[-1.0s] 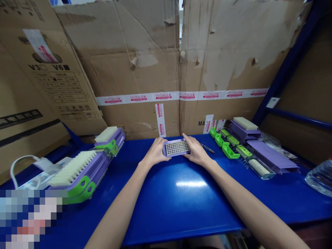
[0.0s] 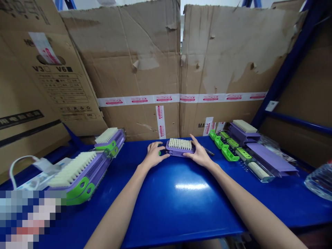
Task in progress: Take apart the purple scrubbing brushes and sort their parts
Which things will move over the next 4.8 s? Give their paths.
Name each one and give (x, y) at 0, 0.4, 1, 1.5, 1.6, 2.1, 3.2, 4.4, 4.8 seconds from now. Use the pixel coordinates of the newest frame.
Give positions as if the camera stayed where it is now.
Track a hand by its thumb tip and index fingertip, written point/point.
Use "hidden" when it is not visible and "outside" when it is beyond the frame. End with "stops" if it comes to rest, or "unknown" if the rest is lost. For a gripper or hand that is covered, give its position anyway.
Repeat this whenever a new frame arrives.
green brush end cap: (161, 151) (153, 147) stops
small green slotted plate: hidden (160, 141) (179, 147) (183, 144) (185, 143) (184, 142) (259, 165) (253, 166) (260, 170)
metal coil spring: hidden (150, 139) (166, 144) (168, 144) (168, 142) (172, 143) (164, 143) (165, 144) (174, 148)
left hand: (169, 154)/(167, 149) (145, 136)/(147, 140) (156, 136)/(158, 145) (161, 137)/(161, 139) (165, 139)/(163, 138) (170, 144)/(165, 144) (160, 138)/(157, 148) (163, 138)/(159, 148) (171, 141)/(167, 154)
right hand: (184, 154)/(190, 134) (186, 149)/(195, 133) (179, 148)/(179, 140) (181, 144)/(181, 138) (183, 141)/(184, 137) (183, 139)/(184, 135) (251, 163)/(256, 165) (258, 167)/(253, 165) (225, 161)/(224, 154)

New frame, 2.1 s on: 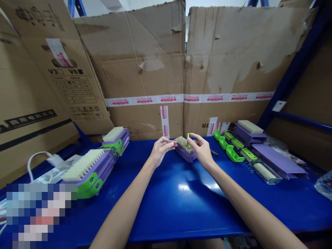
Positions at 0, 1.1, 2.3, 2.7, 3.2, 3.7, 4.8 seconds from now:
small green slotted plate: (188, 141) (265, 166) (258, 167) (266, 171) stops
metal coil spring: (176, 142) (168, 142) (169, 143) (178, 147) (188, 156) hidden hidden
left hand: (175, 144)/(170, 143) (164, 137)/(161, 147) (167, 137)/(163, 147) (176, 141)/(171, 153) (184, 146)/(183, 156) (181, 144)/(178, 152) (181, 144)/(178, 152)
right hand: (187, 139)/(188, 135) (257, 164)/(262, 166) (264, 169)/(258, 166) (230, 161)/(228, 154) (196, 162)/(191, 153) (246, 154)/(246, 150) (247, 154)/(245, 152)

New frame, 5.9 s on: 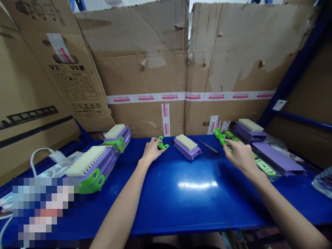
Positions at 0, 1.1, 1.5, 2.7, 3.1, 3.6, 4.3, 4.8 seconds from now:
purple scrubbing brush body: (187, 147) (187, 147) (187, 147) (181, 160) (216, 184) (276, 146) (277, 148) (282, 150)
green brush end cap: (162, 144) (238, 166) (241, 163) (246, 166) stops
left hand: (164, 148)/(162, 143) (180, 150)/(175, 138) (177, 149)/(173, 139) (166, 146)/(166, 143) (166, 147)/(165, 141) (166, 147)/(165, 141) (166, 147)/(165, 141) (167, 149)/(166, 146)
right hand: (224, 145)/(222, 141) (239, 170)/(239, 168) (239, 164)/(242, 162) (183, 167)/(176, 153) (217, 190)/(201, 164) (266, 144)/(269, 132) (265, 148)/(272, 136) (199, 140)/(198, 133)

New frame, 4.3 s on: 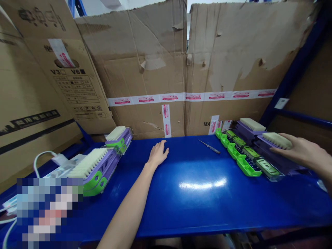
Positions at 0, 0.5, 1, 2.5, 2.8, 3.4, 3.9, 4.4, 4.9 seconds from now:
purple scrubbing brush body: (119, 137) (119, 137) (119, 137) (165, 138) (175, 145) (172, 149) (169, 146) (172, 147) (176, 151)
green brush end cap: (118, 146) (118, 146) (118, 146) (158, 149) (168, 156) (173, 153) (177, 151) (180, 153) hidden
left hand: (167, 148)/(166, 142) (168, 150)/(167, 147) (169, 150)/(167, 147) (167, 142)/(159, 128) (178, 149)/(170, 135) (176, 154)/(180, 143) (171, 154)/(168, 139) (173, 156)/(171, 140) (176, 156)/(178, 144)
right hand: (268, 148)/(275, 135) (200, 140)/(199, 134) (185, 156)/(184, 149) (186, 154)/(186, 144) (187, 154)/(186, 139) (188, 151)/(187, 142) (203, 147)/(204, 141) (202, 147)/(203, 141) (184, 157)/(180, 140)

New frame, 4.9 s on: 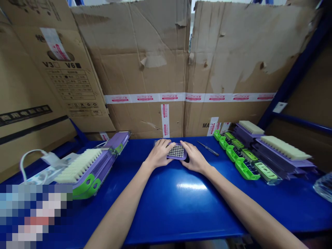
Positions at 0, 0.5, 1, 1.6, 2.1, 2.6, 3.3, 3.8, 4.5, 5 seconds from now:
purple scrubbing brush body: (175, 151) (175, 151) (178, 152) (168, 147) (166, 147) (167, 147) (151, 142) stops
green brush end cap: hidden hidden hidden (189, 148) (191, 147) (190, 148) (195, 145) stops
small green slotted plate: hidden hidden hidden hidden hidden hidden (173, 142) (169, 147) (170, 151) (170, 153)
metal coil spring: hidden hidden hidden hidden hidden hidden (186, 144) (183, 146) (182, 150) (188, 142)
left hand: (174, 156)/(176, 144) (174, 156)/(177, 140) (178, 159)/(180, 145) (171, 156)/(167, 141) (169, 151)/(162, 138) (169, 152)/(163, 140) (155, 142)/(144, 137) (170, 148)/(172, 144) (172, 143)/(172, 140) (166, 145)/(167, 144)
right hand: (182, 158)/(179, 140) (183, 159)/(178, 141) (185, 159)/(180, 142) (185, 154)/(189, 137) (202, 143)/(204, 136) (188, 150)/(186, 143) (198, 145)/(195, 139) (192, 148)/(191, 143) (189, 150)/(186, 145) (193, 149)/(191, 141)

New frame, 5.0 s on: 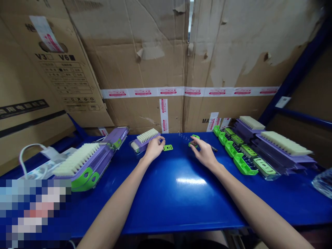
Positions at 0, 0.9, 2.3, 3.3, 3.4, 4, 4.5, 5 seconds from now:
purple scrubbing brush body: (147, 138) (151, 136) (162, 136) (163, 139) (165, 139) (163, 143) (164, 145) (160, 144)
small green slotted plate: (168, 147) (168, 147) (168, 147) (182, 145) (185, 144) (184, 142) (184, 142) hidden
metal coil spring: (185, 138) (184, 149) (184, 149) (184, 149) (184, 149) hidden hidden hidden
clear plastic soap holder: (136, 147) hidden hidden (173, 148) (176, 147) (175, 145) (175, 146) (179, 143)
left hand: (165, 141)/(165, 140) (152, 138)/(148, 136) (161, 144)/(153, 132) (166, 143)/(164, 139) (165, 144)/(167, 139) (171, 151)/(165, 138) (172, 154)/(164, 141) (174, 151)/(178, 137)
right hand: (191, 145)/(189, 137) (194, 146)/(191, 141) (196, 147)/(190, 140) (190, 147)/(189, 140) (190, 147)/(189, 141) (191, 149)/(187, 144) (183, 147)/(180, 139) (176, 144)/(177, 135)

